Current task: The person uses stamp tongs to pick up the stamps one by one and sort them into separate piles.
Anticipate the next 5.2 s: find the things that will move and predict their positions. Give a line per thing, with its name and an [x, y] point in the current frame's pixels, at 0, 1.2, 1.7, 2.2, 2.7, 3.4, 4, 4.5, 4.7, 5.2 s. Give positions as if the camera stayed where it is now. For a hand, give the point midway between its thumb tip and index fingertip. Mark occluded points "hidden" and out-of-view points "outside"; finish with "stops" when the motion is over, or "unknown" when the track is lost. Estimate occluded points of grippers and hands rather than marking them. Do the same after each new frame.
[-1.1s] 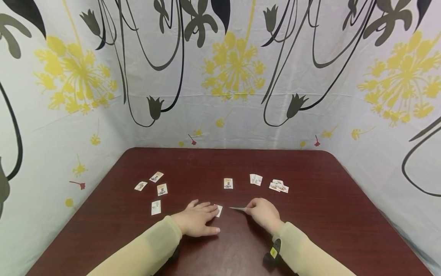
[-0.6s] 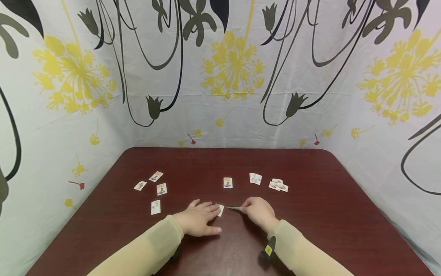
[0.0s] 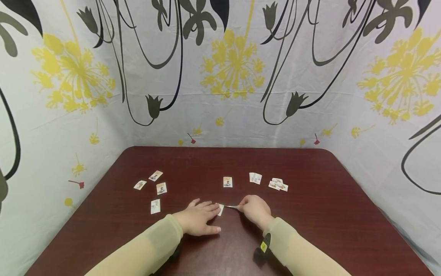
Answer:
metal stamp tongs: [234, 207] [238, 211] [238, 210] [236, 209] [240, 210] [243, 210] [252, 208] [262, 205] [268, 203] [278, 200]
white stamp with brown picture: [219, 209] hidden [221, 208] [221, 208] [225, 209] [228, 209] [236, 206] [248, 202] [253, 201] [264, 196]
right hand: [242, 209] [247, 214] [246, 212] [245, 211] [248, 212] [250, 212] [260, 210] [271, 207] [276, 206] [287, 203]

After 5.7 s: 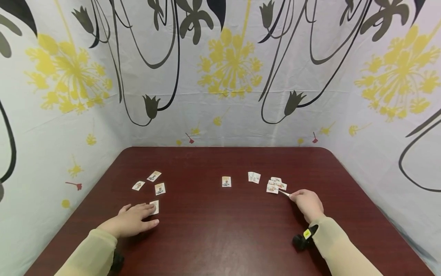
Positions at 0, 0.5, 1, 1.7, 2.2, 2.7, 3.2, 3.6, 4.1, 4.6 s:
metal stamp tongs: [287, 194] [289, 193] [290, 194] [292, 198] [286, 201] [270, 203] [260, 204] [254, 205] [244, 205] [238, 205]
white stamp with pale picture: [154, 207] [172, 207] [191, 208] [197, 209] [201, 210] [206, 210] [211, 210] hidden hidden hidden
left hand: [162, 216] [178, 218] [196, 218] unknown
right hand: [294, 198] [297, 197] [299, 198] [303, 202] [296, 205] [280, 208] [270, 208] [264, 208] [255, 208] [248, 207]

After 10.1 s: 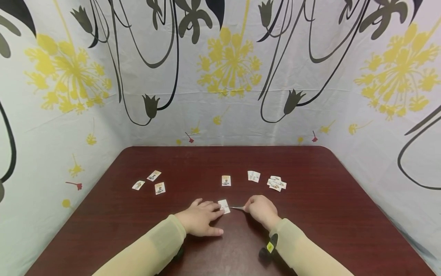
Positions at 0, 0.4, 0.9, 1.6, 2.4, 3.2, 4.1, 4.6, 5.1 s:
metal stamp tongs: [239, 208] [240, 209] [238, 207] [242, 207] [252, 199] [258, 189] [262, 184] [263, 184] [258, 190]
white stamp with pale picture: [224, 206] [225, 206] [225, 206] [228, 205] [238, 197] [245, 185] [249, 181] stops
orange-topped portrait stamp: [160, 188] [160, 188] [160, 188] [160, 188] [160, 188] [172, 192] [204, 206] [210, 208] [216, 210]
right hand: [250, 210] [250, 211] [248, 209] [251, 209] [261, 201] [268, 191] [273, 188] [275, 187] [266, 191]

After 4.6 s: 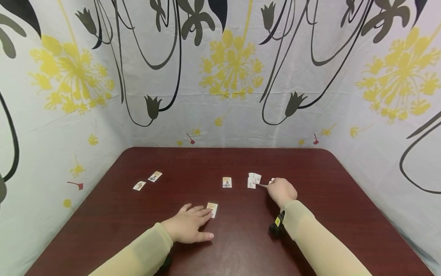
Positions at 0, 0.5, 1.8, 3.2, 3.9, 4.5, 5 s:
metal stamp tongs: [264, 186] [259, 192] [237, 210] [241, 210] stops
orange-topped portrait stamp: [211, 209] [217, 211] [222, 209] [226, 210] stops
right hand: [276, 189] [268, 193] [246, 212] [249, 212] stops

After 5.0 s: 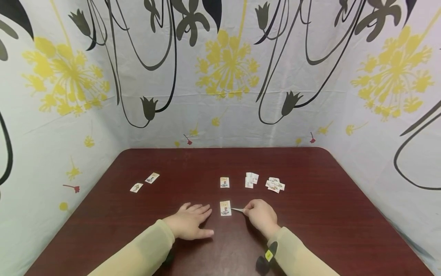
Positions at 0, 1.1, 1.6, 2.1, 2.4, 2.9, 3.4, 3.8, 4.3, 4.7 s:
metal stamp tongs: [240, 210] [239, 196] [238, 191] [234, 188] [234, 187] [237, 186] [237, 192] [235, 199] [234, 206] [233, 209]
orange-topped portrait stamp: [225, 208] [225, 195] [225, 188] [222, 186] stops
small stamp with brown figure: [136, 187] [136, 187] [136, 190] [148, 197] [167, 203] [195, 211] [206, 211] [210, 211] [214, 211] [218, 211]
left hand: [216, 222] [148, 195] [146, 197] [156, 207] [173, 215] [198, 225] [209, 226] [213, 225] unknown
right hand: [248, 212] [247, 198] [246, 193] [242, 189] [243, 189] [244, 188] [245, 194] [244, 201] [243, 207] [244, 210]

